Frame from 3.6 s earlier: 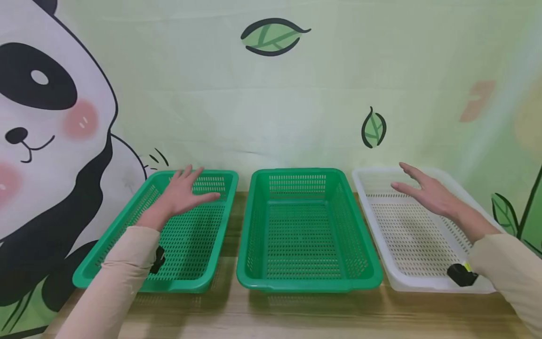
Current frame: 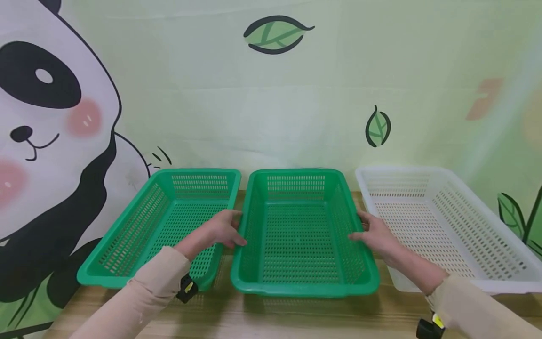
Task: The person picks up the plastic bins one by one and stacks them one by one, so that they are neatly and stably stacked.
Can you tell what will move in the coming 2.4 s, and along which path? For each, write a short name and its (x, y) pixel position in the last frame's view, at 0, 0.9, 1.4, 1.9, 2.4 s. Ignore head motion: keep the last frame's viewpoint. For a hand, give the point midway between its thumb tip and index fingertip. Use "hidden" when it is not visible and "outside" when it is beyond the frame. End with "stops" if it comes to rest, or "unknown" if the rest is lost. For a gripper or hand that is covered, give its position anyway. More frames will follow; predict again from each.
green perforated plastic bin: (302, 234) (301, 230) (297, 221) (285, 214) (268, 203)
left hand: (243, 223) (242, 220) (235, 209) (221, 200) (204, 188)
right hand: (344, 219) (349, 217) (348, 206) (338, 197) (323, 188)

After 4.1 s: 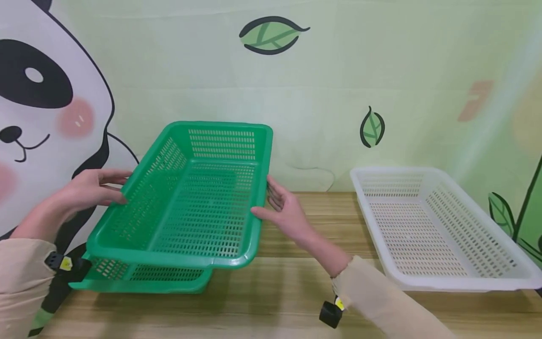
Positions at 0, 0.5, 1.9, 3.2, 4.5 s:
green perforated plastic bin: (195, 196) (180, 195) (159, 213) (172, 226) (176, 234)
left hand: (139, 185) (125, 184) (109, 200) (124, 219) (128, 226)
right hand: (259, 188) (244, 189) (224, 203) (231, 212) (235, 219)

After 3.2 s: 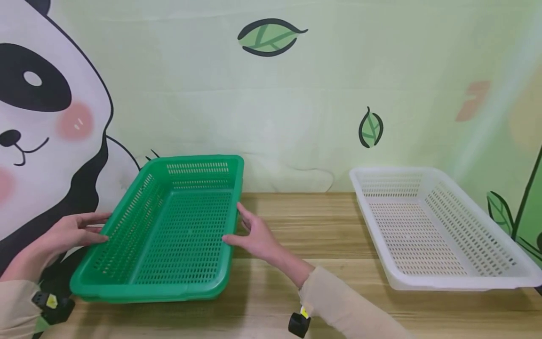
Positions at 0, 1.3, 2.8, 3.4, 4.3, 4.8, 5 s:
green perforated plastic bin: (172, 229) (176, 237) (178, 237) (185, 235) (205, 230) (213, 228) (216, 228)
left hand: (123, 222) (127, 229) (129, 230) (136, 229) (160, 222) (167, 220) (171, 219)
right hand: (231, 214) (235, 221) (236, 225) (243, 223) (262, 221) (269, 221) unknown

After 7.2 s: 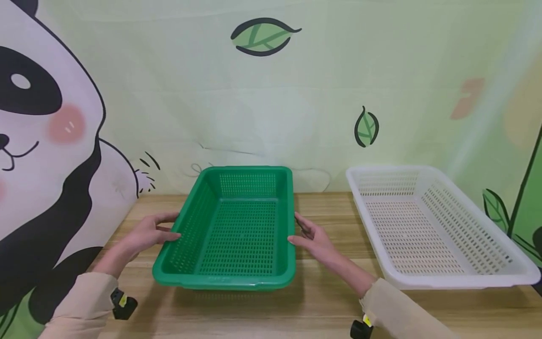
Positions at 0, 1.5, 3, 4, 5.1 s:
left hand: (185, 219) (252, 188) (339, 203) (362, 222) (361, 224)
right hand: (288, 220) (320, 200) (398, 186) (450, 196) (465, 217)

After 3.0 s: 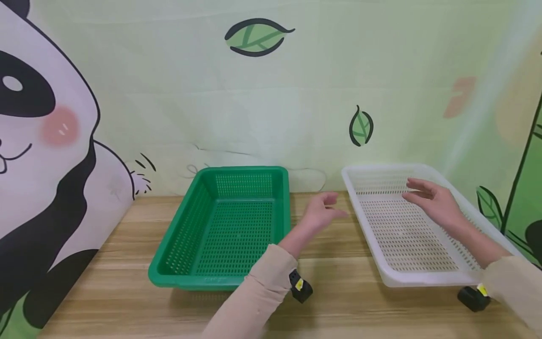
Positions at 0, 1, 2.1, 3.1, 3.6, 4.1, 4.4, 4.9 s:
white perforated plastic bin: (418, 226) (418, 226) (418, 225) (418, 225) (412, 224) (406, 219) (401, 217) (386, 212)
left hand: (335, 202) (357, 221) (357, 223) (357, 223) (350, 220) (343, 214) (337, 210) (317, 205)
right hand: (392, 184) (445, 194) (459, 214) (463, 215) (457, 212) (450, 206) (446, 204) (429, 199)

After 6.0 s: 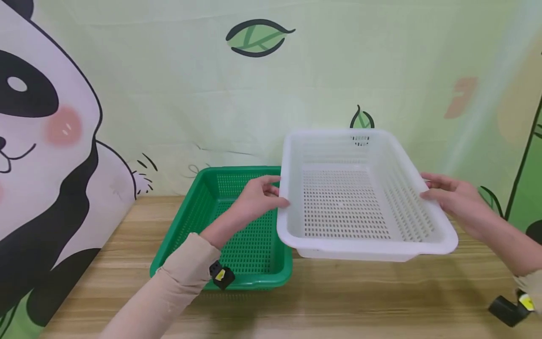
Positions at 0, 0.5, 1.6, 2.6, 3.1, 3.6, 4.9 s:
white perforated plastic bin: (353, 196) (350, 195) (300, 194) (260, 199) (250, 204) (250, 212) (248, 221)
left hand: (282, 189) (281, 189) (232, 186) (197, 193) (190, 198) (192, 206) (195, 215)
right hand: (407, 184) (403, 182) (358, 180) (319, 187) (310, 194) (307, 200) (301, 211)

